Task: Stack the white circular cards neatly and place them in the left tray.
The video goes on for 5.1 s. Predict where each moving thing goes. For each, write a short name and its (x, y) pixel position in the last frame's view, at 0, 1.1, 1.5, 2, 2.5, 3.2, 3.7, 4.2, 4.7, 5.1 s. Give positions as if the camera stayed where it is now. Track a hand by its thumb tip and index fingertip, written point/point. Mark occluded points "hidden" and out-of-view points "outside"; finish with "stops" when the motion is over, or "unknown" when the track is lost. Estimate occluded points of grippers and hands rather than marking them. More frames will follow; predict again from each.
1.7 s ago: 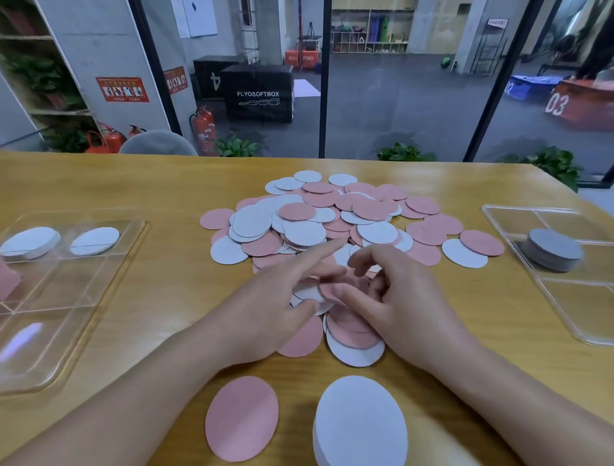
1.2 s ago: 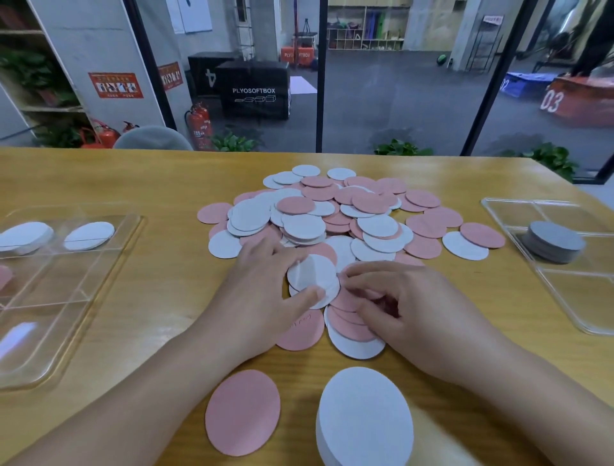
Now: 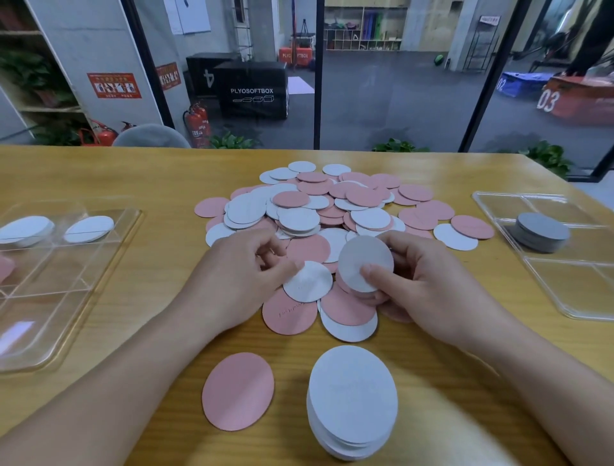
small bunch of white circular cards: (366, 264) (365, 281) (372, 280) (374, 277) (373, 281) (380, 268) (361, 280) (367, 278) (374, 272) (377, 271)
white circular card: (308, 282) (337, 282) hidden hidden hidden hidden hidden hidden hidden hidden
white circular card: hidden hidden hidden (322, 283) (305, 275) (325, 269) (334, 279) hidden hidden hidden
white circular card: (349, 323) (349, 323) (353, 326) (339, 303) (301, 299) (301, 299) (301, 299) (301, 295) (310, 273) (322, 277)
pink circular card: (348, 304) (348, 304) (347, 304) (339, 277) (336, 279) (352, 317) stops
left hand: (298, 261)/(285, 263) (321, 271)/(342, 267) (350, 338)/(343, 281) (332, 295)/(336, 250) (294, 256)/(285, 261) (310, 260)/(303, 262) (322, 283)/(326, 256) (314, 312)/(294, 285) (299, 254)/(297, 263) (308, 274)/(307, 248)
right hand: (372, 266)/(370, 274) (362, 278)/(357, 269) (365, 276)/(367, 279) (368, 273)/(371, 279) (368, 276)/(369, 280) (377, 261)/(369, 267) (362, 275)/(353, 272) (366, 273)/(369, 280) (374, 266)/(368, 271) (378, 271)/(371, 277)

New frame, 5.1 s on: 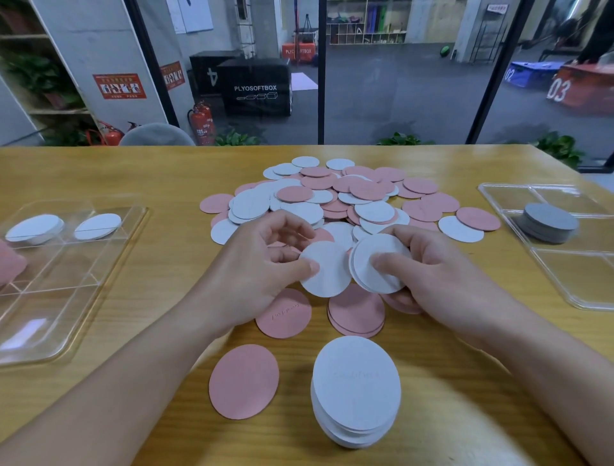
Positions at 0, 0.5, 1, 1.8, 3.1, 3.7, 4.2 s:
small bunch of white circular cards: (381, 263) (368, 273) (373, 268) (376, 266) (372, 268) (366, 264) (365, 269)
white circular card: hidden hidden hidden (288, 250) (274, 242) (300, 258) hidden
white circular card: hidden hidden hidden (298, 269) (276, 298) stops
left hand: (312, 267)/(311, 241) (304, 238)/(318, 230) (311, 224)/(301, 209) (307, 250)/(299, 224) (287, 254)/(279, 229) (291, 231)/(290, 241) (294, 237)/(308, 238)
right hand: (381, 263)/(374, 269) (371, 265)/(365, 270) (375, 260)/(370, 268) (377, 259)/(374, 267) (372, 262)/(370, 271) (365, 256)/(366, 268) (366, 262)/(366, 274)

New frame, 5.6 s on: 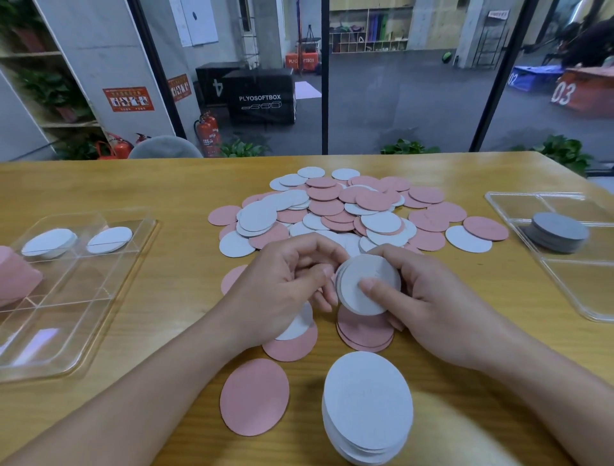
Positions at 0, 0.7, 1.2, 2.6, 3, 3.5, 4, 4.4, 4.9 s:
small bunch of white circular cards: (368, 284) (372, 286) (374, 274) (368, 291) (370, 286) (365, 291) (366, 290) (367, 291) (370, 279)
white circular card: hidden hidden hidden (312, 276) (305, 256) (336, 287) hidden hidden hidden
white circular card: hidden hidden hidden hidden (319, 276) (317, 273) (315, 271) (307, 256) (328, 287)
left hand: (321, 266)/(339, 266) (311, 269)/(299, 258) (302, 250)/(300, 252) (302, 274)/(297, 260) (290, 245)/(290, 252) (311, 268)/(339, 267) (315, 283)/(308, 267) (290, 249)/(295, 246) (314, 265)/(318, 274)
right hand: (368, 280)/(370, 287) (369, 278)/(378, 290) (374, 269)/(383, 282) (364, 288)/(368, 291) (366, 283)/(374, 293) (362, 290)/(359, 289) (365, 288)/(371, 295) (365, 288)/(370, 293) (370, 275)/(371, 283)

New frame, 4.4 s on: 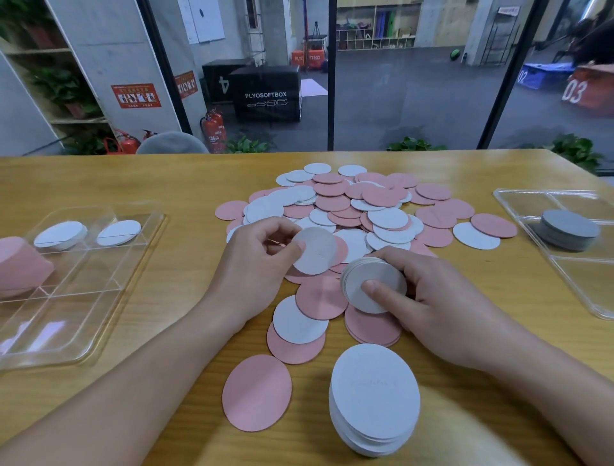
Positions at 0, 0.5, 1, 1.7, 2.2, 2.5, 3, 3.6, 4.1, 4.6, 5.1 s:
tall stack of white circular cards: (374, 398) (374, 398) (374, 398) (374, 398) (374, 398) (374, 398) (374, 398) (374, 398) (377, 414) (380, 403) (377, 422)
small bunch of white circular cards: (374, 285) (377, 273) (368, 287) (370, 285) (379, 271) (373, 275) (361, 285) (390, 331) (382, 376) hidden hidden
white circular card: (314, 251) (335, 281) hidden hidden hidden hidden hidden hidden hidden hidden hidden
white circular card: (300, 320) (300, 320) (300, 324) (288, 276) (328, 280) (343, 285) hidden hidden hidden hidden hidden
left hand: (297, 243)/(302, 240) (321, 259)/(325, 268) (309, 321)/(279, 295) (289, 244)/(287, 257) (308, 271)/(311, 250) (321, 272)/(333, 256) (339, 300)/(329, 298) (352, 298)/(310, 356) (367, 348)/(330, 380) (353, 359)/(343, 399) outside/(367, 367)
right hand: (372, 282)/(377, 288) (377, 269)/(379, 277) (369, 285)/(373, 293) (370, 283)/(373, 290) (382, 266)/(383, 279) (375, 269)/(372, 277) (357, 294)/(365, 285) (419, 300)/(413, 325) (398, 343)/(402, 370) (378, 398)/(400, 405) outside/(390, 353)

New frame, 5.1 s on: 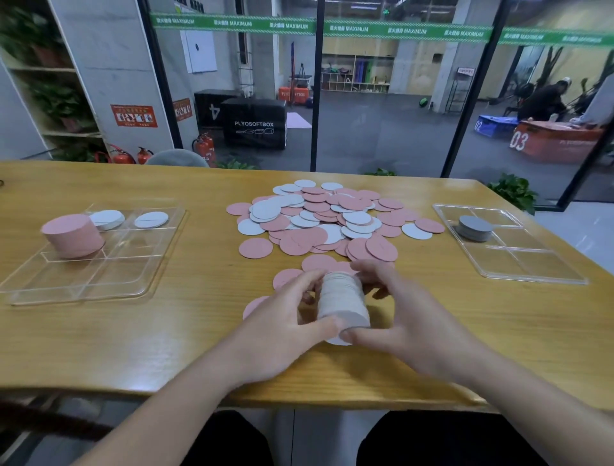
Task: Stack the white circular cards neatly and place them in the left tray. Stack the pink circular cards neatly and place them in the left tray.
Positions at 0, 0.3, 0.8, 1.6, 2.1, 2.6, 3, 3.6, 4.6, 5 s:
tall stack of white circular cards: (342, 306) (342, 310) (339, 309) (205, 206) (110, 194) (100, 208) (103, 210) (88, 209) stops
small bunch of pink circular cards: (319, 264) (319, 264) (319, 264) hidden hidden hidden hidden hidden (328, 263) (329, 252)
left hand: (343, 317)/(338, 275) (353, 335)/(325, 265) (344, 324)/(326, 261) (129, 179)/(142, 206) (46, 165)/(62, 189) (60, 188)/(62, 210) (57, 182)/(61, 219) (191, 217)/(193, 225) (316, 253)/(319, 253) (321, 250)/(309, 257)
right hand: (345, 338)/(351, 271) (340, 343)/(353, 269) (353, 336)/(354, 273) (198, 193)/(210, 213) (95, 179)/(111, 193) (82, 192)/(106, 203) (86, 192)/(108, 205) (211, 233)/(210, 219) (323, 269)/(331, 255) (335, 248)/(337, 243)

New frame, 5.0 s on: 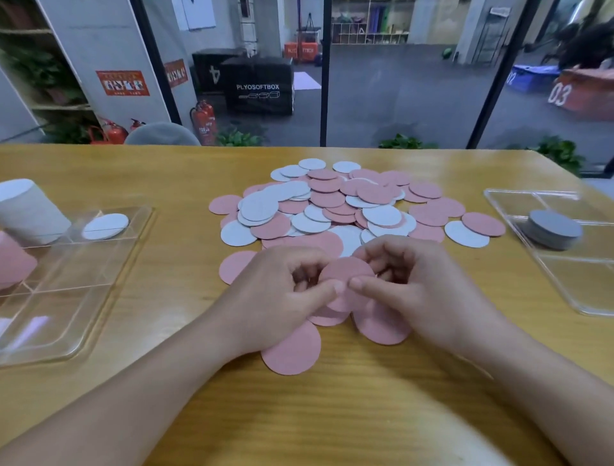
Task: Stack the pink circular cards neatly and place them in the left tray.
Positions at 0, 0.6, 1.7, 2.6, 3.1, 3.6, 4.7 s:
pink circular card: (291, 347) (291, 347) (291, 347) (326, 301) (359, 300) (382, 271) hidden
pink circular card: (327, 311) (323, 301) (344, 300) hidden hidden hidden hidden
small bunch of pink circular cards: (346, 283) (373, 304) (370, 306) (382, 290) (416, 290) (425, 276) (435, 278)
left hand: (335, 284)/(317, 293) (322, 284)/(345, 264) (321, 297)/(334, 283) (318, 276)/(314, 292) (357, 285)/(361, 258) (370, 268)/(383, 260) (363, 283)/(364, 292)
right hand: (356, 280)/(359, 272) (366, 305)/(375, 306) (370, 302)/(369, 303) (386, 286)/(395, 303) (422, 284)/(431, 298) (427, 271)/(438, 289) (435, 274)/(436, 292)

